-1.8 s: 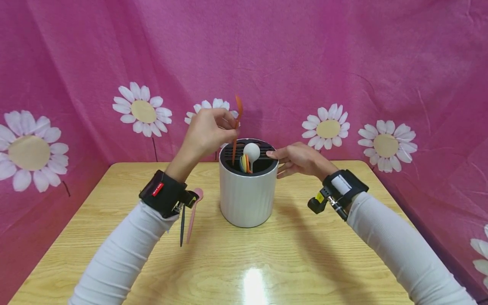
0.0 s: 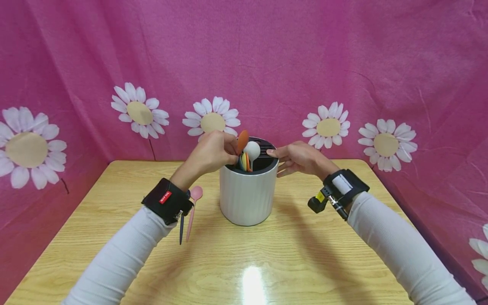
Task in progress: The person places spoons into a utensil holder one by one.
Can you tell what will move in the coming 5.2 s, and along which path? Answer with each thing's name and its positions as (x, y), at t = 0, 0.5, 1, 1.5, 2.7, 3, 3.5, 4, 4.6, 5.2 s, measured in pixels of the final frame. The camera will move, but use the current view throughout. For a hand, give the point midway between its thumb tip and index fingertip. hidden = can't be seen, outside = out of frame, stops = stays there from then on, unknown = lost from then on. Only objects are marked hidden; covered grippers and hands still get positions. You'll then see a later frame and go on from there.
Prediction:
rust-orange plastic spoon: (242, 142) (240, 148) (236, 152) stops
left hand: (241, 157) (239, 157) (235, 155) (232, 151) (191, 158) (178, 172) (171, 186) (167, 192) (172, 195) (171, 194)

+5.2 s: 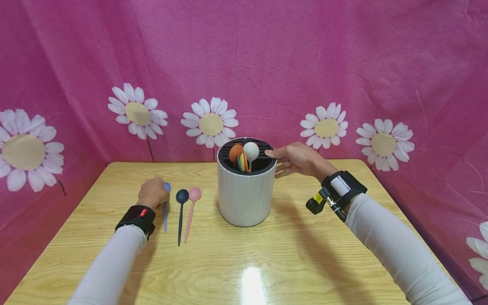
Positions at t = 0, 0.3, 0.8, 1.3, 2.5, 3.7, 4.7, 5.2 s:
lavender plastic spoon: (165, 205) (165, 205) (162, 205) (161, 205) (167, 195) (208, 150) (229, 123) (231, 134)
left hand: (170, 195) (170, 195) (170, 192) (170, 192) (175, 186) (215, 146) (233, 123) (234, 134)

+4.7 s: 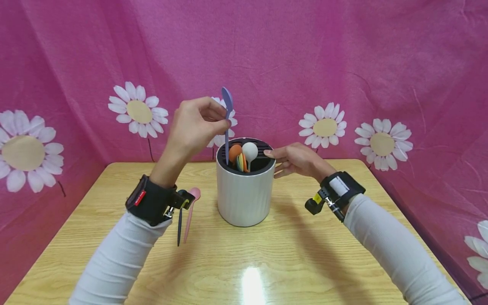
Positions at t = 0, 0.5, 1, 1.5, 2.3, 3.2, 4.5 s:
lavender plastic spoon: (227, 122) (229, 133) (231, 144) (232, 148) (234, 161) stops
left hand: (231, 122) (232, 133) (233, 148) (237, 158) (236, 162) (229, 161) (198, 173)

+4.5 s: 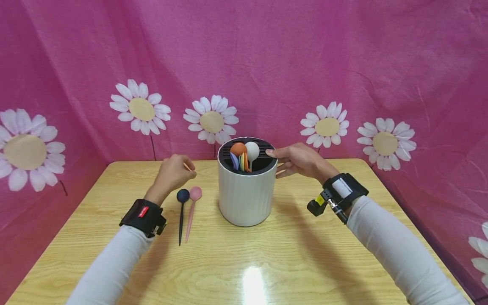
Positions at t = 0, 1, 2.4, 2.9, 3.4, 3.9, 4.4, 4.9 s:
dark navy plastic spoon: (181, 214) (181, 214) (179, 216) (171, 216) (170, 211) (170, 205) (172, 195) (183, 183)
left hand: (199, 171) (186, 198) (186, 204) (183, 204) (183, 202) (182, 193) (186, 186) (195, 176)

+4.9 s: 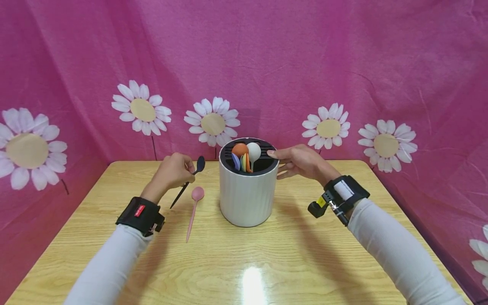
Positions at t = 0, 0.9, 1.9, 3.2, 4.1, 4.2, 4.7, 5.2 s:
dark navy plastic spoon: (188, 182) (208, 155) (224, 120) (232, 145) (231, 158) stops
left hand: (197, 176) (214, 152) (227, 121) (234, 157) (234, 161) stops

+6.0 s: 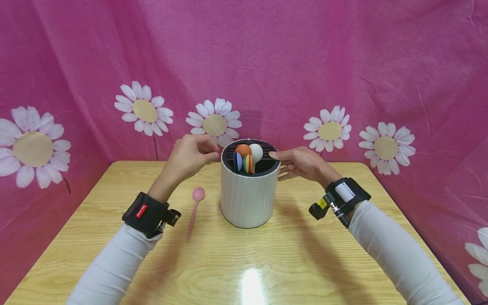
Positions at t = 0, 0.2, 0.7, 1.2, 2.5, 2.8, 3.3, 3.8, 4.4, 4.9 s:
left hand: (223, 154) (217, 157) (211, 172) (206, 191) (204, 206) (203, 205) (201, 203) stops

